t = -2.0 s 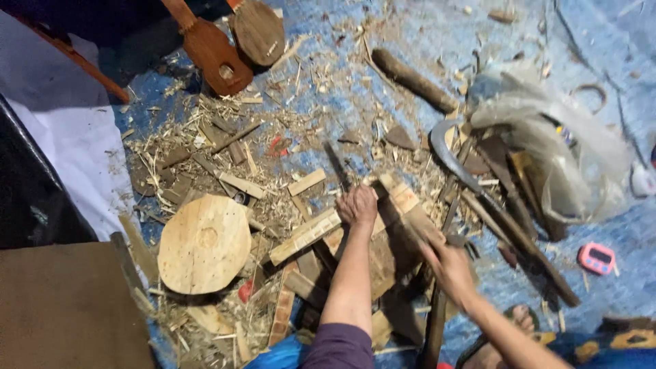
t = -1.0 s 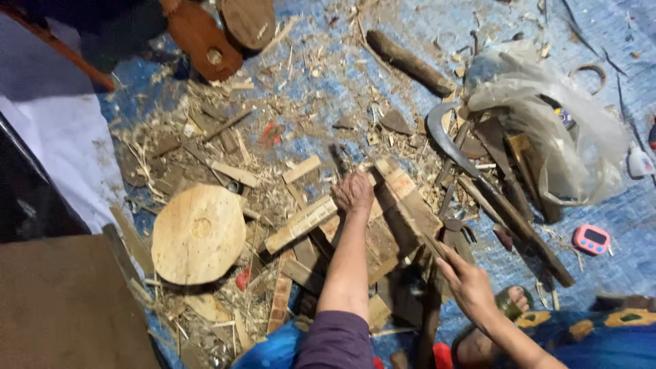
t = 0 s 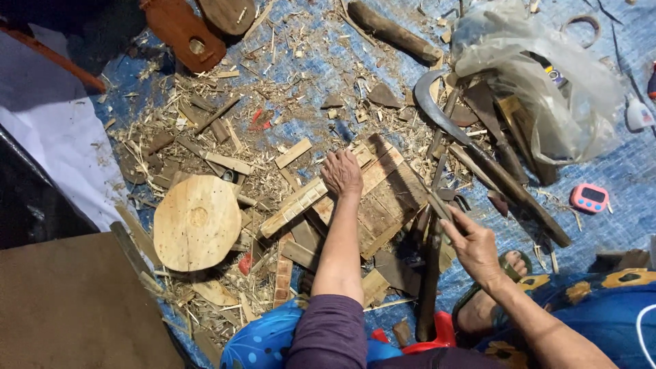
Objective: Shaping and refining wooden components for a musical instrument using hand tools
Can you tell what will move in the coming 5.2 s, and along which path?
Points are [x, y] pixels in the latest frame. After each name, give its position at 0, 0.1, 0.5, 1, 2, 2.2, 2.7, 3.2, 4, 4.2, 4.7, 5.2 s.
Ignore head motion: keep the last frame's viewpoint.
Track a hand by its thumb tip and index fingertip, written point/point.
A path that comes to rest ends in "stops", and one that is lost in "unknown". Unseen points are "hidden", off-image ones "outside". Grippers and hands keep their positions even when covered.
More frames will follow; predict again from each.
hand saw: [418, 184] [413, 195] [398, 189] [396, 187] [398, 205] [395, 204] [378, 188] [385, 195] [391, 195] [391, 195] [392, 187] [404, 208]
flat wooden plank: [310, 200] [310, 201] [308, 203] [307, 205] [300, 210] stops
narrow wooden strip: [297, 202] [298, 204] [296, 206] [297, 209] [289, 215] stops
left hand: [348, 149]/[343, 156] [344, 149]/[341, 155] [342, 150]/[346, 159] [339, 150]/[343, 159] [332, 158]/[337, 168] stops
right hand: [439, 224]/[443, 206] [434, 231]/[438, 214] [432, 237]/[431, 218] [423, 223]/[423, 207] [429, 244]/[429, 226] [431, 245]/[431, 227] [404, 220]/[405, 205] [411, 230]/[411, 213] [423, 234]/[421, 216] [426, 237]/[424, 218] [428, 226]/[427, 214] [442, 245]/[439, 225]

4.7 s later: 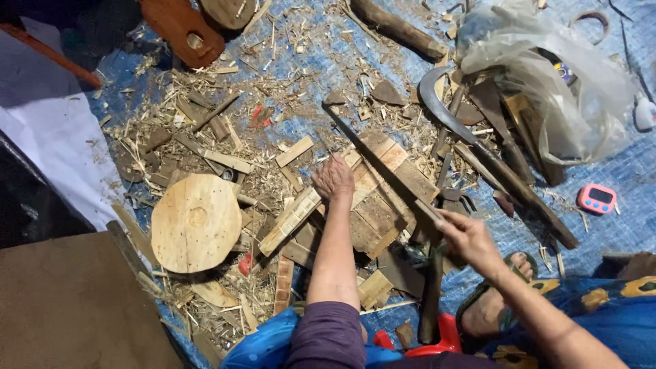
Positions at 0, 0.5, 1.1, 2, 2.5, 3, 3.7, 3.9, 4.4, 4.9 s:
hand saw: [400, 187] [411, 208] [416, 208] [408, 200] [408, 209] [390, 193] [421, 157] [423, 160] [430, 162] [430, 162]
long-handled curved billhook knife: [480, 149] [480, 149] [480, 149] [480, 149] [480, 149] [480, 149] [480, 149] [480, 149] [484, 156] [443, 152]
right hand: [435, 227]/[434, 215] [450, 246]/[446, 227] [461, 257]/[458, 240] [461, 237]/[457, 227] [441, 244]/[442, 225] [423, 234]/[422, 216] [448, 197]/[453, 183] [451, 196]/[454, 192] [506, 194]/[519, 189] [445, 185]/[461, 189]

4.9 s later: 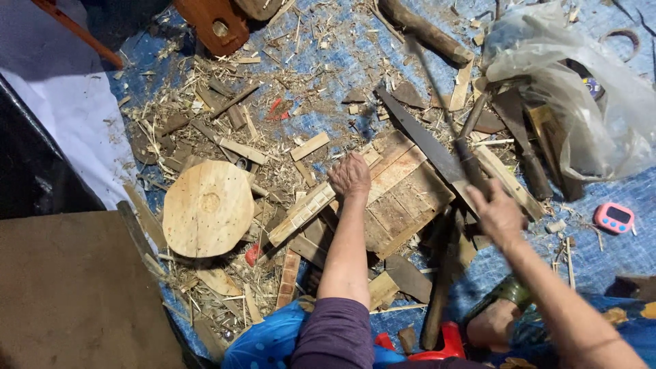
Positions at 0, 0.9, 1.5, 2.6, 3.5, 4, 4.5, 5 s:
long-handled curved billhook knife: [463, 152] [408, 183] [434, 157] [429, 174] [405, 204] [415, 203] [394, 209] [396, 218]
narrow wooden strip: [304, 208] [302, 204] [300, 211] [310, 238] [300, 275] stops
left hand: [354, 153]/[357, 163] [352, 151]/[355, 162] [351, 155]/[355, 166] [369, 197]/[360, 179] [359, 190]/[357, 177] [347, 172]/[349, 173] [350, 177]/[350, 178] [349, 176]/[350, 179]
right hand: [462, 187]/[477, 192] [433, 222]/[445, 224] [444, 215]/[454, 206] [432, 226]/[441, 214] [412, 229]/[424, 223] [424, 231]/[431, 202] [413, 236]/[414, 208] [414, 243]/[412, 216]

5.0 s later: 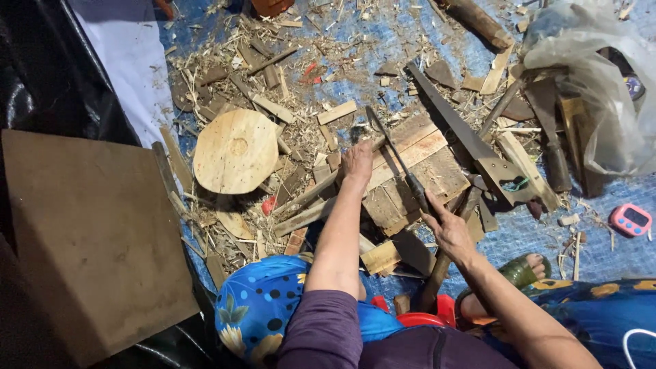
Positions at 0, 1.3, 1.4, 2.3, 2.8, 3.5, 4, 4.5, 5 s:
long-handled curved billhook knife: [409, 175] [419, 174] [420, 172] [419, 169] [415, 174] [415, 179] [421, 171] [436, 160] [424, 167]
flat wooden plank: [329, 180] [330, 183] [332, 178] [338, 173] [339, 170] [338, 175] [338, 171] [356, 156] [360, 154]
left hand: [370, 152]/[370, 156] [369, 156]/[366, 152] [371, 159]/[369, 145] [378, 152]/[375, 151] [380, 153]/[376, 153] [377, 154]/[374, 153] [377, 154]/[375, 153] [374, 133]/[369, 128] [375, 124]/[376, 115]
right hand: [422, 216]/[425, 191] [428, 214]/[432, 192] [427, 212]/[433, 188] [428, 212]/[434, 186] [425, 211]/[430, 187] [426, 215]/[431, 193] [431, 211]/[435, 190] [440, 200]/[446, 179] [430, 206]/[435, 187]

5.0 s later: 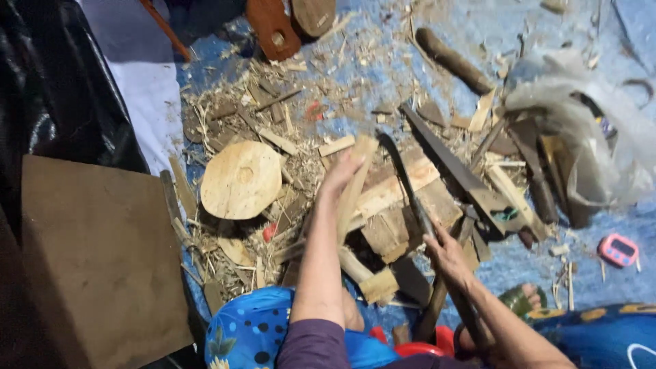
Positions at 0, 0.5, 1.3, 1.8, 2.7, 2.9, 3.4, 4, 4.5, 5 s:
long-handled curved billhook knife: [414, 200] [410, 194] [408, 203] [407, 198] [404, 207] [407, 205] [404, 206] [418, 193] [413, 195] [422, 215]
flat wooden plank: [354, 188] [336, 191] [333, 201] [331, 200] [332, 203] [332, 205] [330, 206] [363, 169] [386, 182] [365, 176]
left hand: [367, 160]/[368, 152] [372, 178]/[375, 160] [369, 189]/[368, 185] [369, 189]/[365, 191] [370, 188]/[368, 192] [371, 187]/[369, 190] [370, 186]/[369, 190] [376, 152]/[372, 144] [394, 147]/[386, 133] [298, 142]/[311, 128]

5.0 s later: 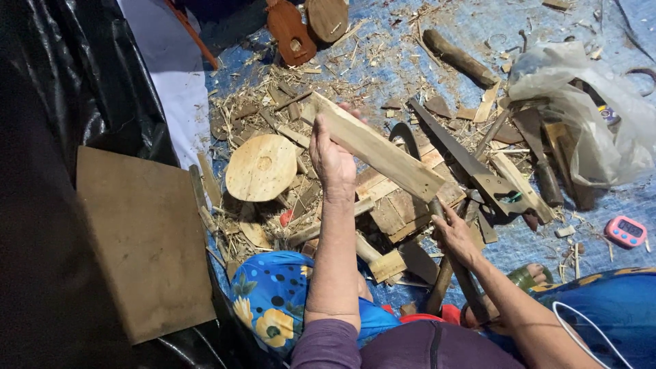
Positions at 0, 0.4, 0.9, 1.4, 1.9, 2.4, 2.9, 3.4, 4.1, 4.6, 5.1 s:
long-handled curved billhook knife: [430, 200] [427, 186] [478, 163] [405, 188] [409, 176] [410, 180] [410, 186] stops
flat wooden plank: [374, 148] [361, 152] [372, 155] [368, 158] [378, 142] stops
left hand: [317, 117]/[328, 106] [314, 125]/[323, 118] [342, 132]/[345, 130] [365, 148]/[362, 152] [385, 137]/[375, 134] [383, 140]/[375, 134] [381, 133]/[372, 125] stops
right hand: [432, 218]/[436, 205] [431, 218]/[437, 202] [469, 202]/[483, 180] [421, 222]/[424, 200] [424, 213]/[427, 196] [421, 217]/[424, 196] [423, 220]/[425, 202] [422, 219]/[424, 200] [422, 219]/[425, 201] stops

